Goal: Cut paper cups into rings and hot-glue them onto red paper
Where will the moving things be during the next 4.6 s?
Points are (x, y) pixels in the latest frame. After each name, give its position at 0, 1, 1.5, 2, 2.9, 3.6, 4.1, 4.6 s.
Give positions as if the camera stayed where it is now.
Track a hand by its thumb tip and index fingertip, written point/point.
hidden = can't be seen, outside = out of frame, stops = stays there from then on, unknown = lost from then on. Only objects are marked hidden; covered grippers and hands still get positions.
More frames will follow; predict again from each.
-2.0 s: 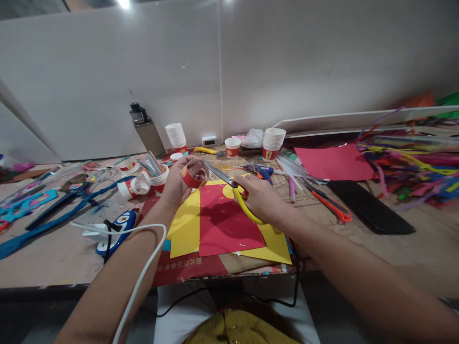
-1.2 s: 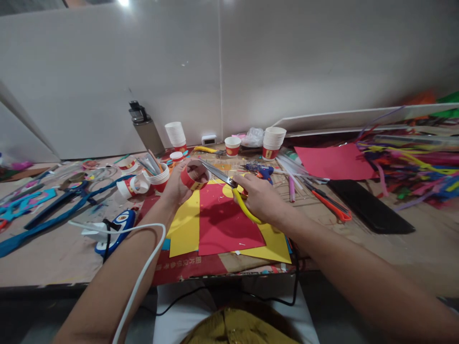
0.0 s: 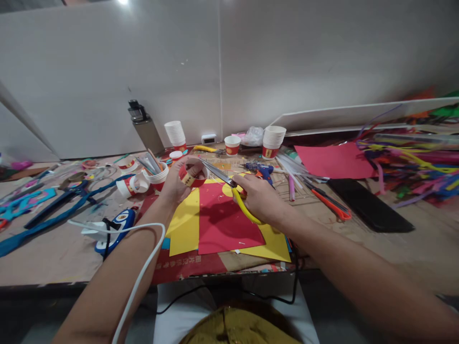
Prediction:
scissors with yellow and red handles: (235, 187) (234, 188) (235, 187) (234, 188) (251, 175) (278, 157) (273, 159) (272, 162)
red paper cup ring: (193, 174) (193, 176) (196, 177) (195, 179) (233, 187) (262, 159) (257, 161) (256, 163)
left hand: (204, 164)/(200, 166) (205, 166)/(201, 168) (208, 168)/(201, 166) (208, 168)/(204, 171) (224, 176)/(220, 181) (229, 195)/(235, 186) (231, 192)/(231, 197) unknown
right hand: (239, 190)/(229, 177) (237, 192)/(230, 181) (238, 191)/(230, 179) (236, 191)/(230, 184) (237, 184)/(243, 176) (260, 162)/(263, 166) (255, 164)/(262, 164) (254, 165)/(260, 163)

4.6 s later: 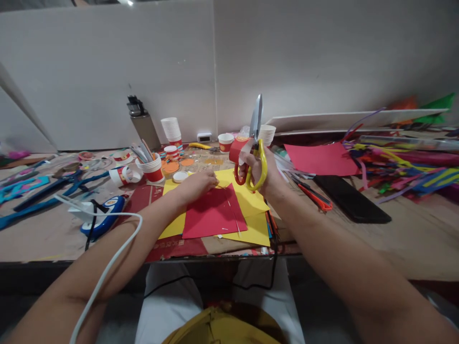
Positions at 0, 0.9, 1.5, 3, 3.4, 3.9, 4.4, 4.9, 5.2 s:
scissors with yellow and red handles: (255, 148) (257, 147) (232, 164) (221, 176) stops
red paper cup ring: (240, 150) (243, 148) (218, 174) (187, 150) (186, 150) (184, 150) stops
right hand: (237, 150)/(244, 150) (239, 149)/(247, 153) (219, 174)/(223, 164) (216, 180)/(218, 183) stops

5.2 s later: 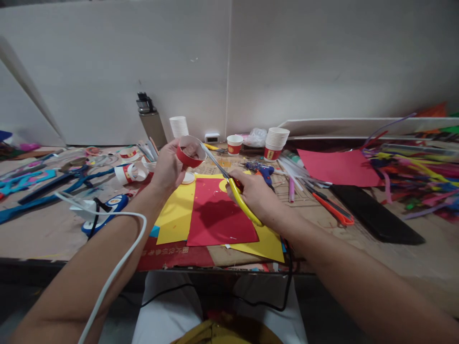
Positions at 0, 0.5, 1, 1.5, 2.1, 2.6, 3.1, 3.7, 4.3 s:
left hand: (199, 144)/(195, 144) (204, 149)/(199, 151) (200, 147)/(196, 147) (204, 152)/(200, 154) (203, 149)/(201, 152) (201, 146)/(198, 150) (203, 151)/(201, 155) stops

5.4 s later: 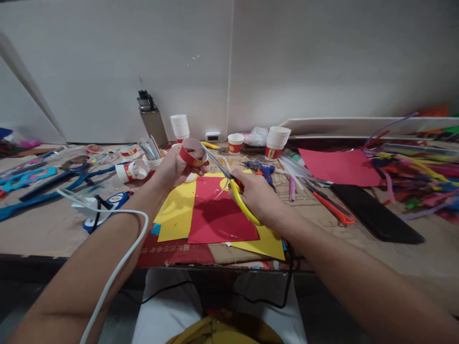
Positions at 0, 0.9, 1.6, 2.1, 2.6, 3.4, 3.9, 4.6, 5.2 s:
thin curled white paper strip: (221, 190) (217, 197) (214, 195) stops
left hand: (207, 150)/(204, 156) (206, 150)/(204, 155) (207, 150)/(202, 154) (203, 145)/(200, 149) (208, 153)/(207, 155) (206, 153)/(207, 154) (202, 145)/(201, 148) (206, 149)/(205, 155) (207, 152)/(205, 156)

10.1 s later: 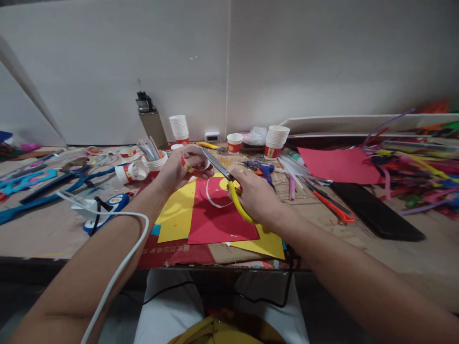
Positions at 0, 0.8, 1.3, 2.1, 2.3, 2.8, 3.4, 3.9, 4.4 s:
scissors with yellow and red handles: (232, 182) (237, 179) (242, 165) (270, 173) (275, 183) (314, 185) (316, 189) stops
red paper cup ring: (195, 161) (185, 151) (193, 161) (194, 161) (196, 162) (199, 162) (198, 161) (201, 167) (195, 162)
left hand: (208, 157)/(205, 158) (191, 152)/(196, 151) (201, 161)/(199, 160) (204, 157)/(203, 160) (206, 158)/(205, 161) (208, 162)/(207, 163) (205, 161)/(205, 162) (203, 173)/(203, 172) (194, 164)/(197, 163)
right hand: (233, 187)/(228, 176) (227, 184)/(230, 184) (232, 161)/(233, 176) (259, 180)/(266, 174) (272, 188)/(278, 180) (313, 193)/(323, 186) (267, 192)/(265, 188) (230, 210)/(225, 210) (201, 192)/(199, 188)

